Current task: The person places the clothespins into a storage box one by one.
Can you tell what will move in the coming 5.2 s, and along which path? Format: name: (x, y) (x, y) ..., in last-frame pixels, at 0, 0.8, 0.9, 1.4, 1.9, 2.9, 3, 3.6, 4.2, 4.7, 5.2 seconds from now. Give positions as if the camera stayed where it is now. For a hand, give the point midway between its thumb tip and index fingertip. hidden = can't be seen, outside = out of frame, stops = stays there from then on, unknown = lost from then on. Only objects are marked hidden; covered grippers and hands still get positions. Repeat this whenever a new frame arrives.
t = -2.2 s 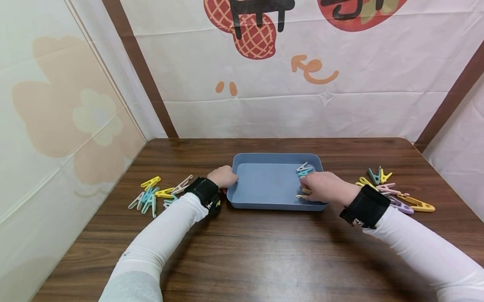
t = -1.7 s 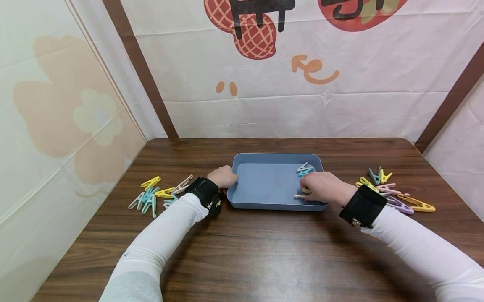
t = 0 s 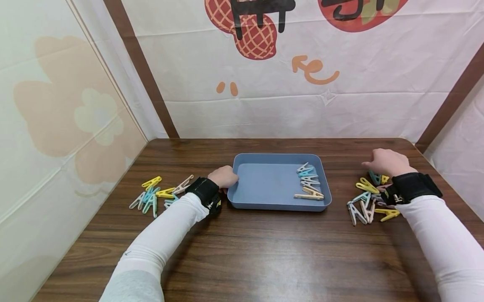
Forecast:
dark teal clothespin: (374, 177) (374, 178) (374, 178) (366, 169) (365, 162) (315, 169) (311, 176) (307, 196) (307, 200) (313, 201) (313, 201)
right hand: (358, 165) (362, 173) (361, 173) (357, 174) (357, 169) (303, 174) (300, 181) (298, 200) (300, 200) (298, 187) (326, 162)

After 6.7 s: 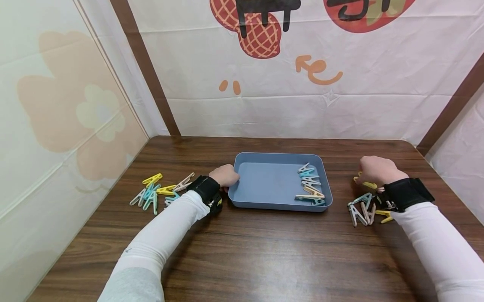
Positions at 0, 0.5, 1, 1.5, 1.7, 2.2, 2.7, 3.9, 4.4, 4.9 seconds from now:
pale yellow clothespin: (365, 182) (334, 159) (298, 157) (286, 165) (290, 169) (294, 170) (296, 165) stops
right hand: (350, 180) (322, 162) (285, 160) (275, 166) (278, 167) (282, 165) (284, 165) unknown

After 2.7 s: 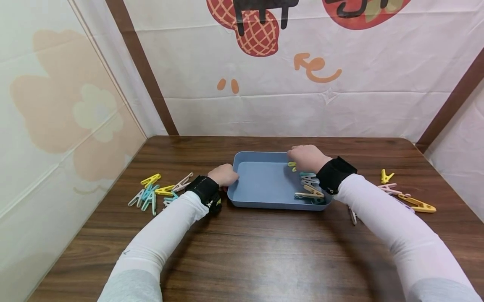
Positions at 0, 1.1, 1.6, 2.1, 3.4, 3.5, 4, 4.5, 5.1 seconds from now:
bright yellow clothespin: (386, 176) (386, 176) (385, 177) (384, 176) (331, 149) (325, 150) (294, 165) (290, 179) (292, 183)

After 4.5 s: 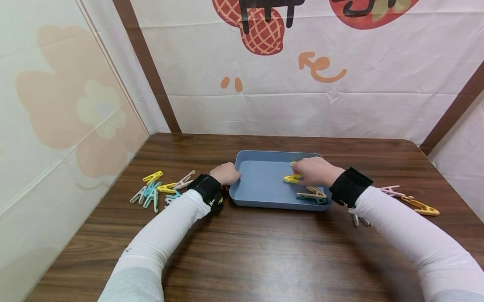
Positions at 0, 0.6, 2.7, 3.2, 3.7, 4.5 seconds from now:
pink clothespin: (391, 190) (391, 190) (391, 190) hidden hidden (329, 158)

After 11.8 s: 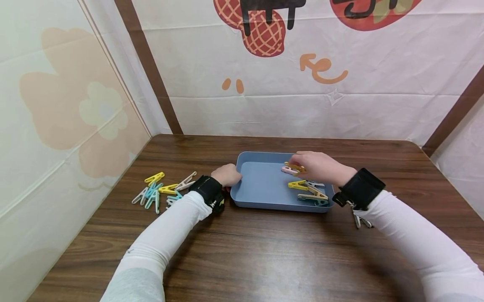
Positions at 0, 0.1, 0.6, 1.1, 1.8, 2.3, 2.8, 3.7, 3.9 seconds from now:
large orange-yellow clothespin: (296, 167) (290, 167) (283, 173) (286, 173) (291, 176) stops
right hand: (283, 172) (278, 172) (272, 178) (276, 178) (280, 178) (306, 169) (345, 182) (353, 202) (353, 205)

